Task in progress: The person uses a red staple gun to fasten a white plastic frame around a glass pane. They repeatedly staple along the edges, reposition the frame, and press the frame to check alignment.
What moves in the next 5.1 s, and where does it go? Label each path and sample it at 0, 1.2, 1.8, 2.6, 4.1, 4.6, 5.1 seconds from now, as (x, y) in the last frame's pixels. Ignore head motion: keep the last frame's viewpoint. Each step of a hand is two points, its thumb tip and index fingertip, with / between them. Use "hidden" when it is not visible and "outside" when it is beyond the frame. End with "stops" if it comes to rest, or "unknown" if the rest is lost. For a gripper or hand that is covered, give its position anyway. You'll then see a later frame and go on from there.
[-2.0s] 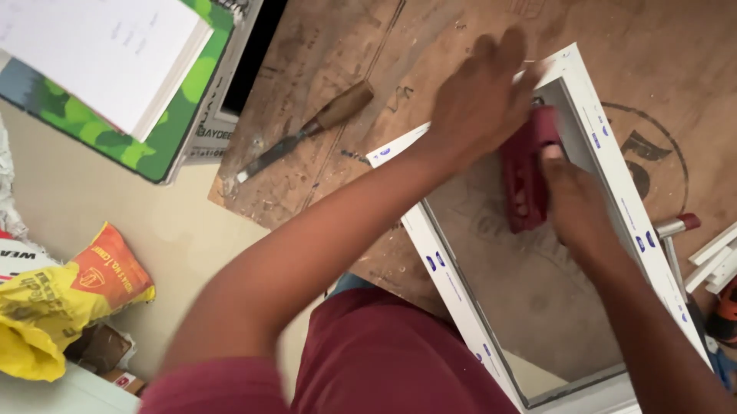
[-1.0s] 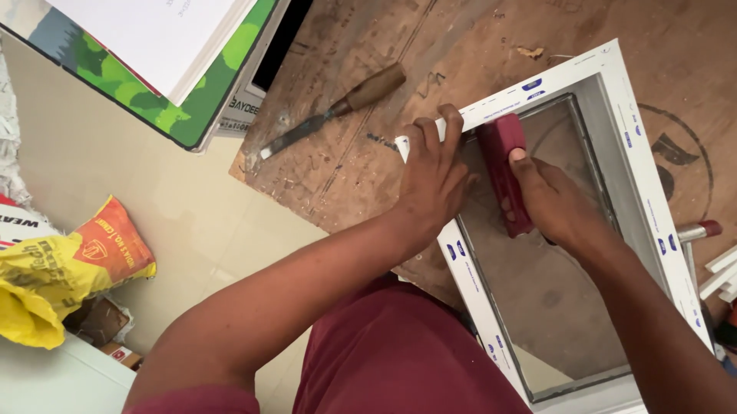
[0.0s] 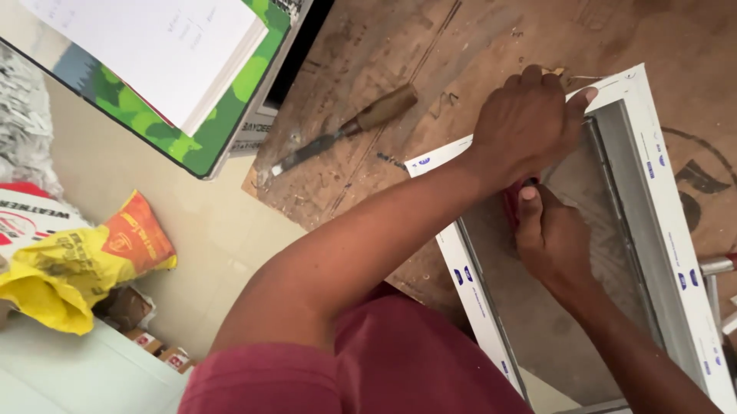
red staple gun: (517, 201) (478, 201) (483, 207) (470, 194) hidden outside outside
white plastic window frame with pane: (572, 276) (569, 279) (575, 278) (575, 278) (580, 277) (584, 267) (555, 223)
left hand: (585, 95)/(551, 94) (451, 190)/(431, 180) (541, 112)/(504, 110) (523, 108)/(492, 114) (498, 289)/(437, 238) (507, 291)/(469, 234) unknown
right hand: (528, 189)/(521, 210) (487, 184)/(480, 216) (491, 186)/(489, 212) (483, 194)/(484, 214) unknown

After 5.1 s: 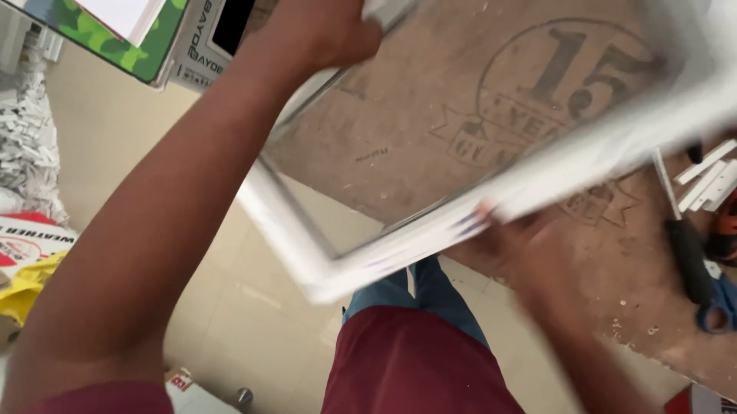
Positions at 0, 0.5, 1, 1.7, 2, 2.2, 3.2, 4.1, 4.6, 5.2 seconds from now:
red staple gun: (706, 57) (706, 57) (706, 57) (706, 57) (706, 57) (706, 57) (701, 51) (553, 90) (544, 105) (547, 97)
white plastic window frame with pane: (472, 103) (413, 161) (403, 166) (426, 142) (422, 138) (423, 140) (430, 145) (417, 144) (415, 131) (428, 131)
right hand: (486, 210)/(504, 191) (437, 280)/(430, 287) (484, 140)/(507, 97) (516, 110)/(530, 57) (516, 123)/(535, 83) (507, 118)/(541, 68) (673, 91)/(708, 80) (587, 75)/(562, 97) (594, 81)/(560, 102) (598, 66)/(559, 102)

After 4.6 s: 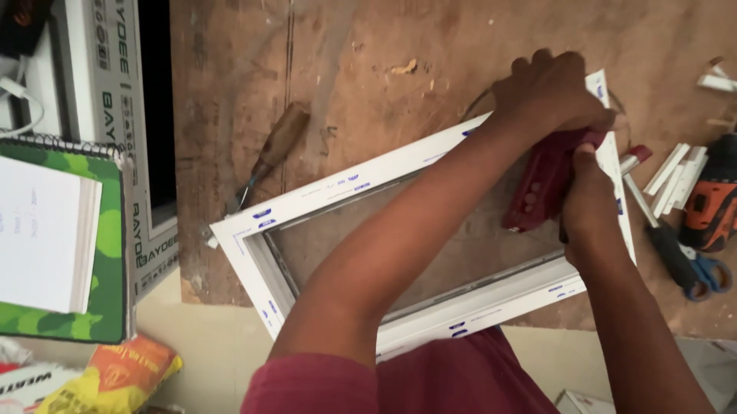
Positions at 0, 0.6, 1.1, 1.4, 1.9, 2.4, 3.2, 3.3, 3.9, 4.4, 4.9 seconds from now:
red staple gun: (546, 178) (550, 177) (562, 190) (550, 170) (552, 164) (556, 171) (567, 165) (571, 154) (532, 182) (517, 183) (515, 187)
white plastic window frame with pane: (424, 228) (436, 222) (433, 228) (437, 222) (439, 221) (451, 222) (451, 222) (451, 222) (442, 235) stops
left hand: (598, 134)/(572, 88) (618, 116)/(580, 70) (503, 175)/(498, 133) (494, 153)/(475, 128) (486, 149)/(465, 131) (561, 125)/(542, 95) (579, 96)/(587, 65) (520, 138)/(524, 105) (468, 186)/(467, 137) (471, 182)/(461, 136) (472, 180)/(469, 144)
right hand: (590, 148)/(558, 165) (596, 145)/(558, 167) (601, 171)/(574, 169) (583, 143)/(552, 157) (578, 136)/(554, 176) (575, 139)/(558, 170) (594, 128)/(576, 162) (607, 128)/(580, 165) (557, 156)/(545, 184) (537, 152)/(527, 191) (536, 159)/(518, 187)

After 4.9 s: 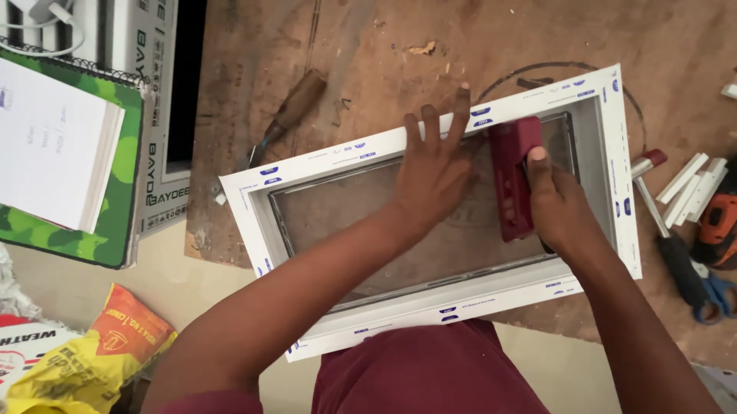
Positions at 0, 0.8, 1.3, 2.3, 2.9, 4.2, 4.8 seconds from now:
red staple gun: (515, 176) (520, 177) (520, 181) (522, 173) (507, 181) (474, 183) (473, 182)
white plastic window frame with pane: (435, 213) (431, 214) (439, 195) (439, 195) (440, 207) (434, 207) (433, 208)
left hand: (474, 166)/(474, 130) (500, 136)/(480, 131) (599, 104)/(538, 103) (568, 84)/(549, 56) (431, 185)/(426, 135) (435, 178)/(437, 127) (427, 171)/(422, 144)
right hand: (538, 146)/(519, 180) (541, 145)/(533, 190) (542, 142)/(531, 181) (550, 142)/(532, 174) (532, 155)/(514, 194) (492, 154)/(473, 195) (488, 156)/(477, 190)

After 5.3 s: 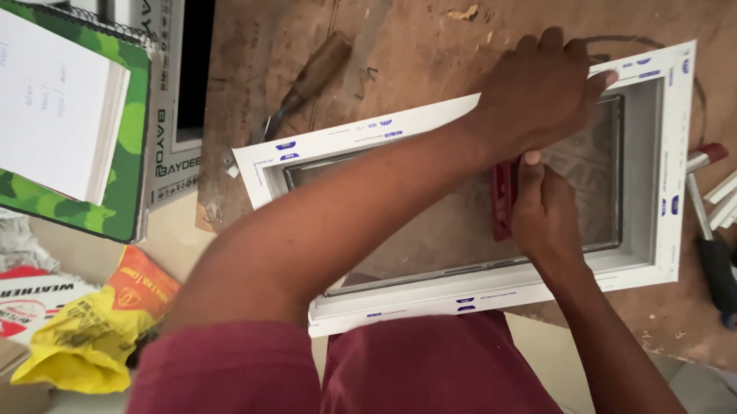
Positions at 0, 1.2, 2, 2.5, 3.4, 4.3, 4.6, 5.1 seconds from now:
red staple gun: (506, 190) (477, 180) (483, 180) (482, 177) (470, 174) (462, 169) (463, 166) (528, 173)
left hand: (606, 78)/(570, 59) (423, 184)/(423, 142) (395, 181)/(396, 139) (401, 179)/(399, 134) stops
right hand: (534, 151)/(508, 187) (495, 154)/(476, 188) (499, 154)/(483, 187) (499, 150)/(481, 188) (483, 145)/(470, 188) (476, 147)/(462, 187) (477, 149)/(463, 188) (562, 162)/(521, 181)

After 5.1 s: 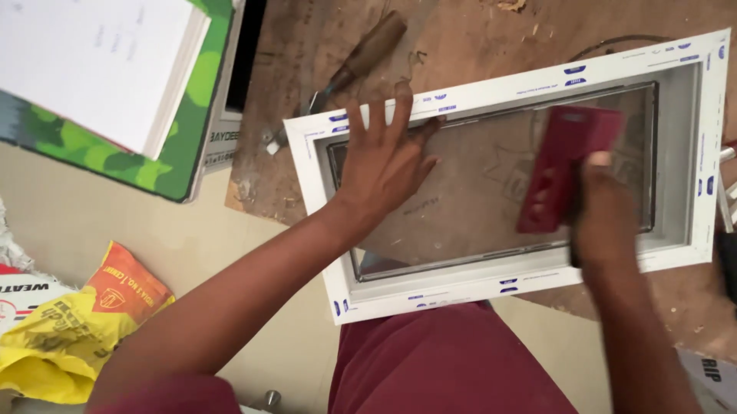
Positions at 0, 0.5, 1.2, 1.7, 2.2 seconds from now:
red staple gun: (562, 167) (541, 190) (458, 169) (450, 163) (461, 159)
white plastic window frame with pane: (507, 179) (526, 180) (514, 173) (504, 165) (518, 164)
left hand: (433, 162)/(435, 117) (429, 162)/(435, 119) (414, 164)/(405, 124) (377, 178)/(378, 128) (369, 174)/(346, 140)
right hand: (601, 154)/(552, 176) (555, 172)/(530, 199) (465, 145)/(463, 169) (458, 140)/(454, 173) (469, 135)/(464, 172)

